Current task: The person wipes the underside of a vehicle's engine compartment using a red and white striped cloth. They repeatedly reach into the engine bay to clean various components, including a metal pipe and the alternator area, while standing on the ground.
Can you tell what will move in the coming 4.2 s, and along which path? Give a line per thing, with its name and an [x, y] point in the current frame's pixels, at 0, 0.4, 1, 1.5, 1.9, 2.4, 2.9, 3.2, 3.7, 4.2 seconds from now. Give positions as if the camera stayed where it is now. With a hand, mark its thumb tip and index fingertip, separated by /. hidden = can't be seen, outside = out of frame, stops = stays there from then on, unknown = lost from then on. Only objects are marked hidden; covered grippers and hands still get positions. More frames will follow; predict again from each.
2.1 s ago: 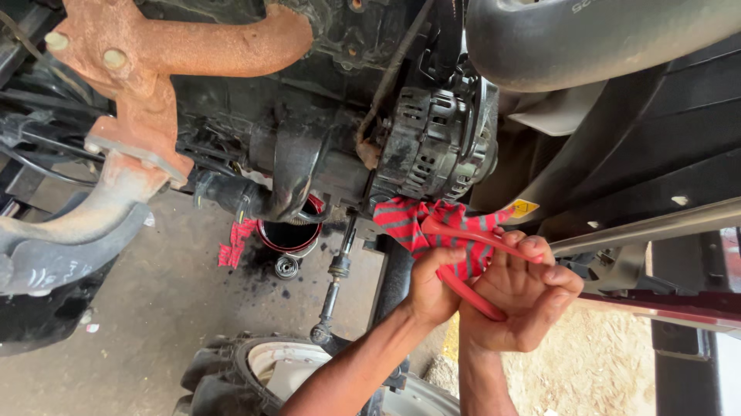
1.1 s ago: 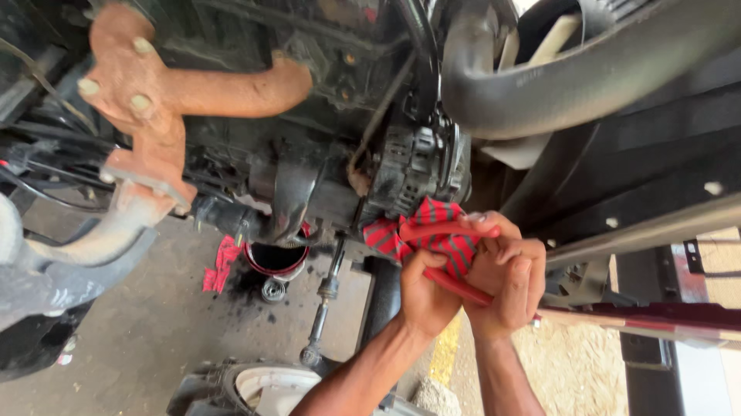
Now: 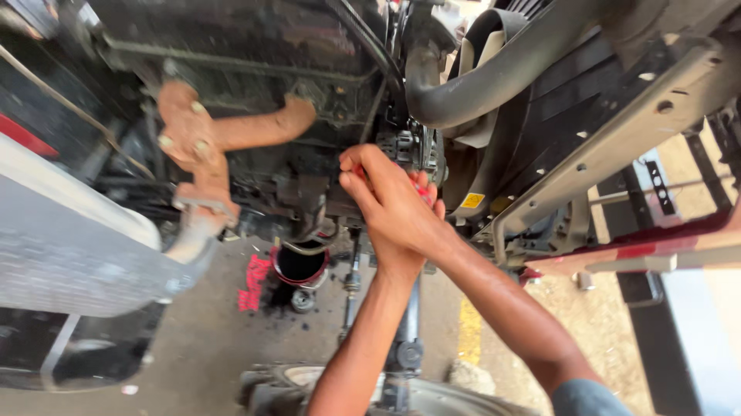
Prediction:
red-handled pliers: [361, 173] [417, 330] [377, 290] [369, 293] [369, 305] [387, 299] [381, 299] [385, 291] [379, 310] outside
red and grey striped cloth: [424, 194] [403, 267] [370, 262] [377, 262] [375, 257] [384, 256] [381, 258] [393, 263] [390, 258] [257, 370]
left hand: [403, 202]/[414, 185] [419, 292]/[426, 295] [368, 278]/[360, 280] [364, 278]/[359, 279] [363, 262]/[356, 266] [383, 265]/[368, 277] [383, 275]/[374, 280] [380, 274]/[391, 285] [387, 261]/[403, 270] [233, 393]/[252, 397]
right hand: [342, 187]/[345, 168] [436, 311]/[434, 289] [389, 303]/[376, 306] [388, 292]/[369, 293] [378, 275]/[365, 274] [400, 285]/[377, 263] [388, 304]/[380, 268] [388, 293]/[355, 285] [393, 294]/[377, 298] outside

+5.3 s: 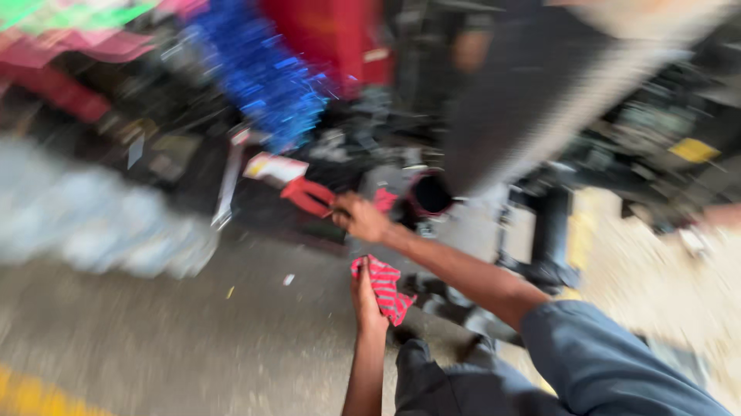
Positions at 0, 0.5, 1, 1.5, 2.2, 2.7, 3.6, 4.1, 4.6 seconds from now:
red-handled pliers: [315, 199] [280, 196] stops
red and grey striped cloth: [384, 289] [560, 216] [557, 121] [556, 123] [551, 125] [556, 123] [555, 120] stops
black and yellow oil filler cap: [599, 149] [599, 149] [589, 154] [586, 156] [595, 154] [597, 157] [602, 154] [607, 146] [599, 149]
left hand: [361, 262]/[373, 264] [572, 194]/[565, 193] [590, 129]/[595, 118] [589, 132]/[595, 119] [588, 133]/[593, 120] [591, 130]/[595, 120] stops
right hand: [336, 218]/[333, 209] [606, 203]/[586, 210] [594, 160]/[582, 161] [591, 160]/[585, 169] [595, 156]/[586, 171] [593, 163]/[603, 170] [605, 159]/[607, 169] [614, 153]/[622, 159] [618, 152]/[613, 164]

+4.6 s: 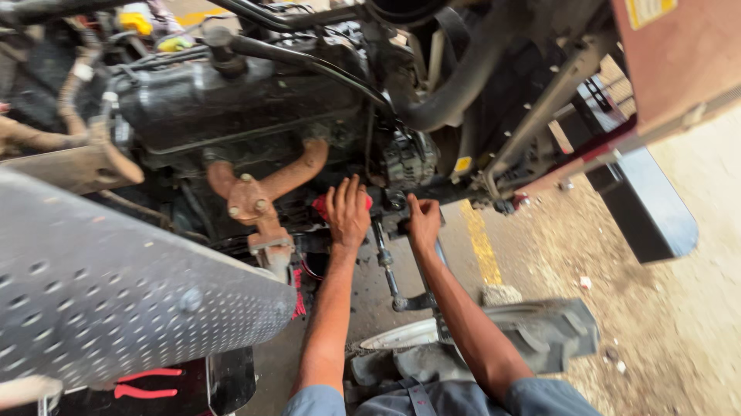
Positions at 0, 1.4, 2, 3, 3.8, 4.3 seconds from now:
red and grey striped cloth: [329, 205] [329, 207] [344, 217] outside outside outside
black and yellow oil filler cap: [395, 200] [396, 202] [463, 264] outside outside outside
left hand: [363, 198]/[362, 187] [363, 197]/[360, 189] [372, 203]/[365, 185] outside outside outside
right hand: [408, 197]/[414, 205] [396, 218]/[397, 202] [478, 271]/[466, 253] outside/[347, 415] outside outside

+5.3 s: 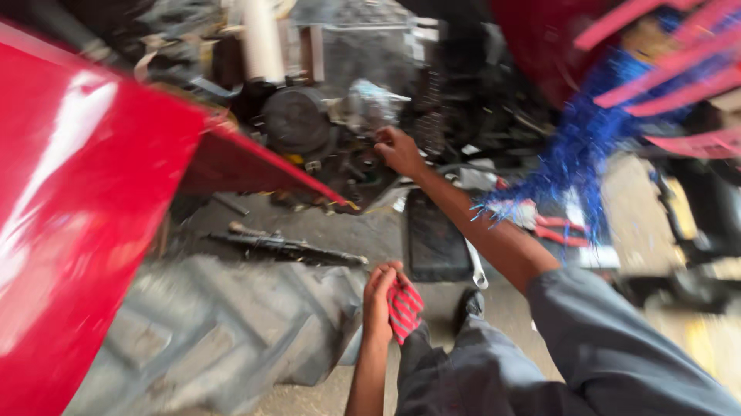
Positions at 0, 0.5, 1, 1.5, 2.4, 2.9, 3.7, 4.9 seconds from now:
red and grey striped cloth: [403, 307] outside outside outside [528, 275] [533, 262] outside outside
red and grey striped cloth: hidden hidden hidden hidden [493, 216] [479, 219] [563, 360] [723, 305]
left hand: [391, 272]/[397, 268] outside outside outside [541, 258]/[540, 252] [540, 241]/[537, 237] [686, 398]/[693, 392] outside
right hand: [378, 145]/[378, 134] [620, 393]/[588, 349] outside outside [603, 301]/[601, 291] [610, 279]/[606, 270] [698, 402]/[696, 394] outside

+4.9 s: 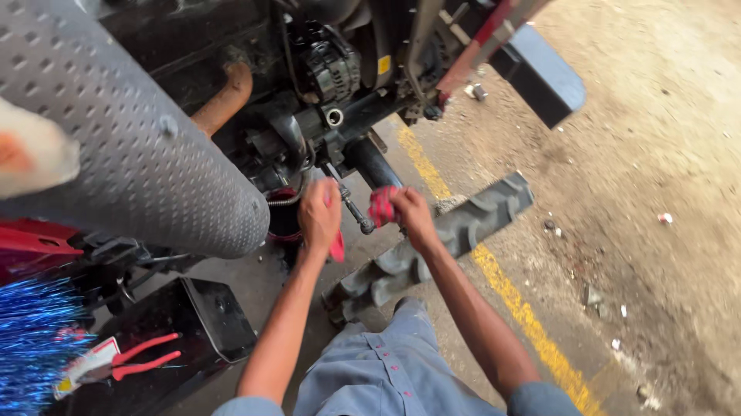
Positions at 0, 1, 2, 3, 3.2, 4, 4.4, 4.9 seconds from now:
red and grey striped cloth: [335, 240] [286, 140] [302, 140] [295, 130] [295, 128] [321, 136] [312, 131] [334, 136]
red and grey striped cloth: [383, 206] [349, 118] [353, 139] [348, 120] [342, 119] [395, 120] [422, 118] [358, 117]
left hand: [334, 188]/[334, 184] [306, 105]/[303, 101] [308, 105]/[306, 96] [307, 98]/[304, 90] [307, 96]/[303, 87] [313, 90]/[312, 85] [316, 88]/[314, 85] [315, 99]/[310, 96]
right hand: [392, 195]/[391, 200] [348, 132]/[344, 121] [357, 125]/[350, 116] [353, 126]/[350, 121] [347, 122]/[345, 119] [414, 110]/[408, 107] [427, 104]/[422, 104] [364, 102]/[358, 102]

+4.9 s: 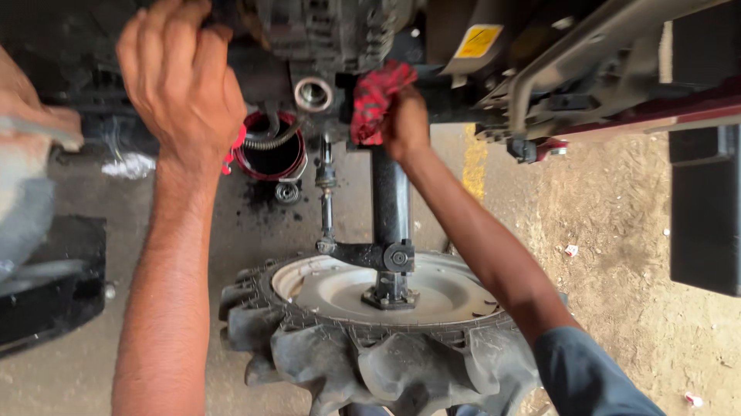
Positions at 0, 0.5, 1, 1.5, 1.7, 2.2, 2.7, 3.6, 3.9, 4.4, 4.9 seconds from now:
red and grey striped cloth: [234, 146] [263, 135] [284, 127] [300, 121] [297, 128] [300, 128] [295, 128] stops
red and grey striped cloth: [377, 101] [402, 155] [354, 90] hidden hidden hidden hidden hidden [351, 69] stops
left hand: [218, 52]/[219, 39] [309, 165]/[317, 171] [351, 141]/[356, 130] [352, 123]/[358, 112] [349, 117]/[355, 105] [352, 120]/[358, 108] [350, 119]/[356, 108] [352, 120]/[358, 111] stops
right hand: [400, 82]/[389, 76] [409, 150]/[406, 148] [371, 64]/[364, 62] [358, 59]/[359, 61] [359, 70]/[360, 66] [356, 57]/[355, 55] [354, 62]/[354, 56] [348, 59]/[350, 53] [359, 60]/[357, 62] [358, 78]/[356, 74] [355, 79]/[363, 79]

